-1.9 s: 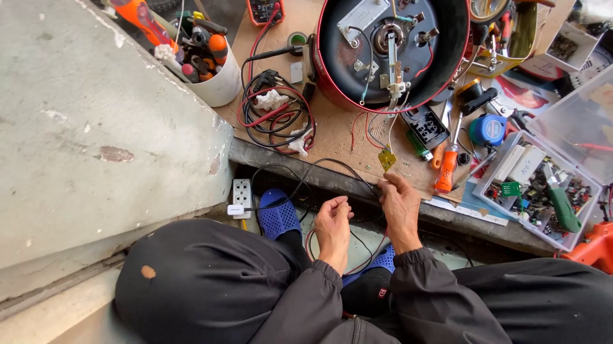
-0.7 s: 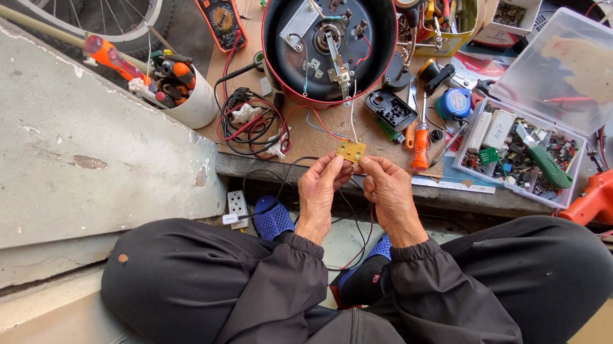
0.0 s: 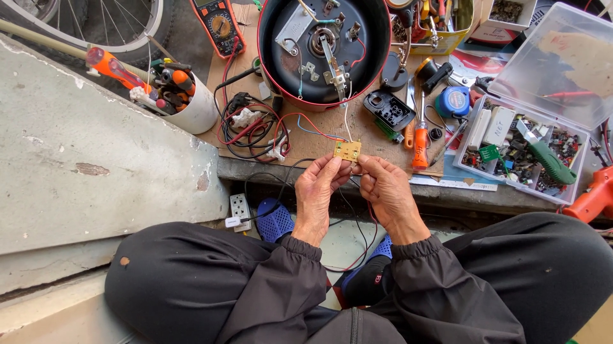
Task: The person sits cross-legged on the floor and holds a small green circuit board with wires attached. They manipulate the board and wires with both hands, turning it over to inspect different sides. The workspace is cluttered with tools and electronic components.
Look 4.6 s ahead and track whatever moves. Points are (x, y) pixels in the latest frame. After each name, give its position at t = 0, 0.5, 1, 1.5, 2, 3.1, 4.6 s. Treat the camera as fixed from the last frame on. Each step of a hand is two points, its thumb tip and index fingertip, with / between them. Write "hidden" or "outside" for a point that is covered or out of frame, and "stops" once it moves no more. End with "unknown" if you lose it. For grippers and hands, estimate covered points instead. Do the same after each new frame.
left hand: (338, 160)/(338, 155) (337, 160)/(337, 155) (337, 161)/(336, 155) (337, 162)/(336, 157) (337, 162)/(336, 157) (339, 153)/(339, 145) (351, 150)/(344, 140)

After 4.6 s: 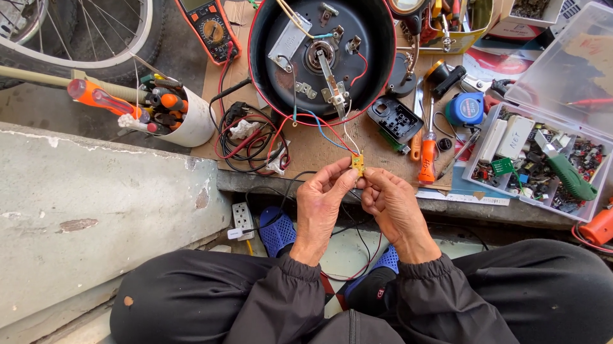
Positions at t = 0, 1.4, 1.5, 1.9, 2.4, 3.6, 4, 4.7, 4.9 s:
small green and yellow circuit board with wires: (357, 164) (371, 164) (369, 164) (372, 171) (369, 175) (363, 173) (363, 172) stops
left hand: (356, 174)/(350, 160) (385, 178)/(364, 161) (385, 176)/(364, 157) (381, 183)/(364, 160) (375, 191)/(364, 162) (367, 191)/(357, 163) (364, 183)/(353, 164) (353, 186)/(354, 171) (359, 189)/(356, 170)
right hand: (367, 170)/(366, 170) (377, 173)/(375, 162) (376, 173)/(372, 162) (371, 162)/(370, 160) (373, 160)/(369, 160) (378, 164)/(370, 159) (371, 168)/(369, 162) (370, 172)/(375, 166) (363, 179)/(363, 174)

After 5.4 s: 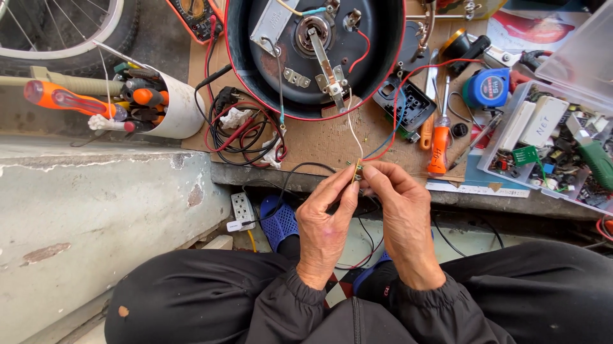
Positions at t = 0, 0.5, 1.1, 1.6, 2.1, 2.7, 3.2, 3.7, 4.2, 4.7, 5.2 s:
left hand: (358, 184)/(354, 163) (356, 192)/(353, 171) (357, 193)/(339, 162) (352, 180)/(341, 150) (354, 179)/(344, 148) (353, 181)/(342, 149) (353, 182)/(339, 150) (351, 182)/(331, 147) stops

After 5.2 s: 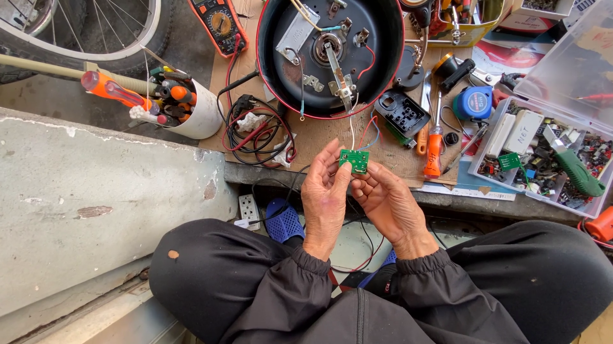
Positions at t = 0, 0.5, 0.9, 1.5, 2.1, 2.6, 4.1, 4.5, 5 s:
left hand: (351, 167)/(337, 141) (364, 172)/(358, 155) (351, 167)/(355, 156) (338, 163)/(347, 161) (346, 169)/(347, 159) (357, 176)/(360, 162) (347, 170)/(342, 155) (346, 168)/(345, 157) (345, 165)/(346, 158)

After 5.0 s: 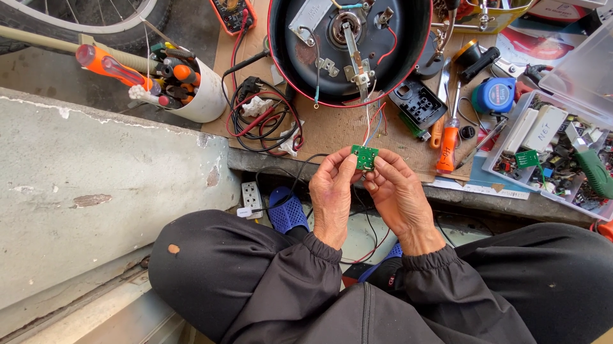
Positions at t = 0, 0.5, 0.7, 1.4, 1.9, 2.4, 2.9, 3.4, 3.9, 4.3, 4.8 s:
left hand: (353, 157)/(353, 149) (355, 155)/(352, 151) (355, 153)/(344, 144) (371, 168)/(368, 154) (368, 166)/(364, 154) (362, 166)/(360, 155) (361, 165)/(360, 157) (359, 167)/(359, 158) (359, 166)/(359, 158) (359, 166)/(358, 158) (350, 164)/(352, 157)

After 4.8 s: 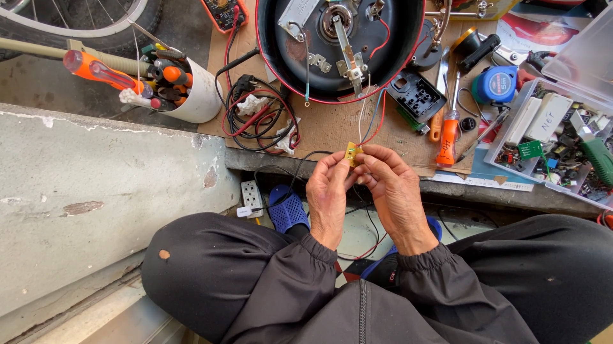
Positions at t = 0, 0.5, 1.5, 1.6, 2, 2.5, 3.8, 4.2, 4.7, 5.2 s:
left hand: (346, 161)/(348, 153) (341, 159)/(345, 153) (346, 159)/(348, 152) (346, 159)/(348, 152) (356, 161)/(356, 152) (359, 164)/(358, 153) stops

